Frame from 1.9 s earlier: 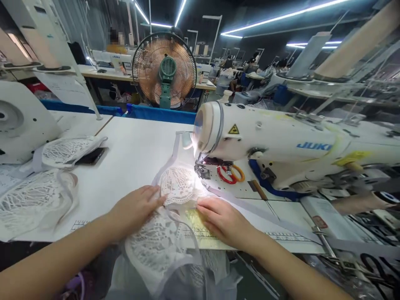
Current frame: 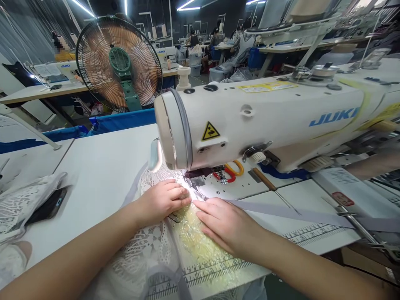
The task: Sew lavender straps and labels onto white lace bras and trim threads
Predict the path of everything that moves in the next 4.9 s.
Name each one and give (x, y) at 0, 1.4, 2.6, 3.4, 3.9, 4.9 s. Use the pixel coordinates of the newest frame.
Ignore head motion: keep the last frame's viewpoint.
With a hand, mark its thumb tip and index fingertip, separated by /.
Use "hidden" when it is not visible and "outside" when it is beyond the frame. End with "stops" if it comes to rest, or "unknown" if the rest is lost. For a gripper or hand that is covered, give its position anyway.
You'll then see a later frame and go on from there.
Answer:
white lace bra with lavender straps: (153, 229) (144, 222) (154, 223) stops
wooden-handled awl: (269, 182) (269, 182) (255, 236) (193, 208) (197, 214) (196, 206)
left hand: (185, 204)/(194, 203) (184, 186)/(183, 186) (171, 196)/(183, 196) (172, 196)/(184, 195) (176, 194)/(184, 193) (176, 188)/(182, 189)
right hand: (205, 227)/(197, 218) (212, 218)/(202, 219) (254, 243)/(242, 235) (205, 221)/(188, 213) (209, 228)/(189, 219) (208, 219)/(191, 215)

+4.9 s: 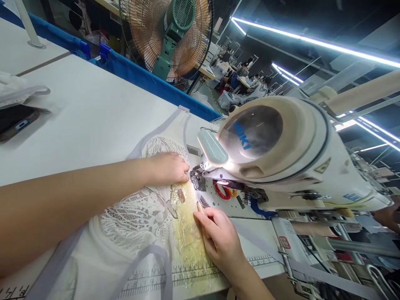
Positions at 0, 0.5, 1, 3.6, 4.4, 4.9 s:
white lace bra with lavender straps: (141, 204) (137, 203) (133, 201) (89, 261) hidden hidden
red and orange handled scissors: (224, 190) (224, 190) (224, 190) outside outside outside
wooden-handled awl: (200, 208) (200, 209) (248, 211) (262, 214) stops
right hand: (206, 224)/(193, 214) (207, 227)/(194, 215) (252, 225)/(242, 215) outside unknown

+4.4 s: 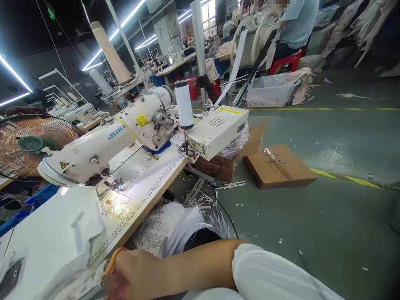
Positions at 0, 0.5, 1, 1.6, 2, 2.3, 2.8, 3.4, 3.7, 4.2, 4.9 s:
white lace bra with lavender straps: hidden hidden outside outside (135, 287) (135, 278) (141, 283) (147, 274) (140, 269) (133, 269) (132, 274)
red and orange handled scissors: (103, 282) (154, 255) (163, 257) (148, 293) (164, 225) (158, 240) (141, 231) (103, 255) (149, 200) (144, 224) (153, 238)
right hand: outside/(115, 278) (155, 275)/(151, 257) (165, 279)/(170, 259) (165, 268)/(159, 278) (158, 241)/(162, 239) (155, 251)/(159, 243) (155, 223)/(148, 225) (127, 232)/(121, 239) (136, 214)/(143, 212) (133, 242)/(142, 234) (153, 255)/(162, 246)

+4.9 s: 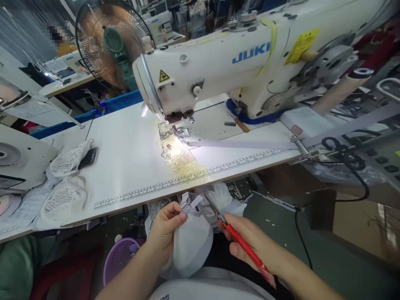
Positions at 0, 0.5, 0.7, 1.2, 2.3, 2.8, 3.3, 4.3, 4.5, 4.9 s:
white lace bra with lavender straps: (189, 239) (187, 244) (188, 244) (188, 244) (205, 233) (215, 237) (216, 241) (201, 231) (192, 239) (186, 241)
red and orange handled scissors: (224, 223) (220, 234) (219, 233) (223, 232) (311, 236) (332, 239) (349, 242) (271, 219) (205, 232) (199, 226)
left hand: (187, 216)/(180, 215) (190, 217)/(182, 216) (189, 217)/(183, 215) (189, 217)/(182, 215) (180, 229)/(184, 227) (192, 243)/(194, 232) (183, 243)/(185, 245) (188, 236)/(188, 238) (189, 235)/(190, 237) (184, 228)/(184, 232)
right hand: (221, 243)/(231, 237) (217, 255)/(232, 252) (216, 256)/(232, 251) (216, 251)/(236, 248) (255, 215)/(273, 214) unknown

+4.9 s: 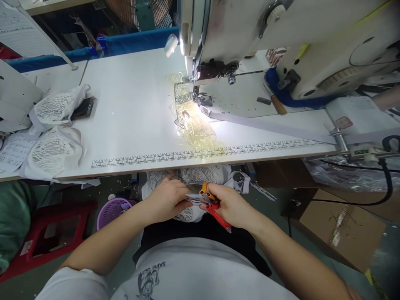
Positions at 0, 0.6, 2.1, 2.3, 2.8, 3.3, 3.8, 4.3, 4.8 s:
white lace bra with lavender straps: (191, 212) (196, 226) (202, 236) (197, 230) (185, 228) (201, 215) stops
red and orange handled scissors: (207, 201) (242, 227) (256, 231) (249, 222) (234, 216) (248, 220) (243, 220) (267, 211) (258, 239)
left hand: (190, 201)/(188, 203) (185, 212)/(179, 212) (178, 212)/(167, 223) (180, 214)/(169, 229) (197, 218)/(193, 230) (206, 222)/(203, 213) (204, 206)/(200, 210) (195, 204)/(194, 212) (193, 207)/(197, 209)
right hand: (207, 204)/(211, 203) (228, 231)/(241, 231) (242, 234)/(244, 233) (234, 226)/(241, 226) (203, 218)/(215, 220) (214, 212)/(225, 216) (212, 208)/(225, 213) (230, 219)/(235, 215) (227, 238)/(233, 232)

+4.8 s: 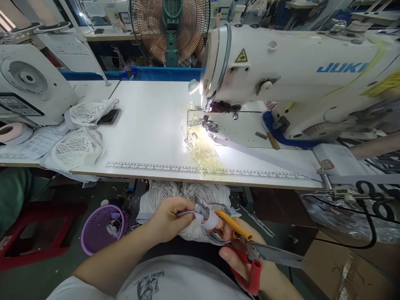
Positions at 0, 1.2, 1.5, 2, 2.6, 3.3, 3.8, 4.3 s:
white lace bra with lavender straps: (199, 225) (190, 230) (189, 228) (192, 227) (192, 226) (192, 227) (193, 225) (191, 224)
red and orange handled scissors: (250, 250) (218, 231) (210, 235) (210, 236) (210, 240) (224, 227) (212, 226) (211, 221)
left hand: (195, 216)/(198, 218) (184, 224)/(177, 223) (184, 225)/(178, 225) (187, 224)/(181, 221) (186, 225)/(181, 222) (184, 220)/(186, 225) (183, 219)/(189, 222) (178, 219)/(186, 219)
right hand: (223, 246)/(228, 243) (203, 245)/(208, 242) (204, 249)/(213, 239) (203, 248)/(215, 239) (205, 248)/(220, 251) (205, 226)/(210, 221) (195, 224)/(202, 222) (192, 216)/(197, 219)

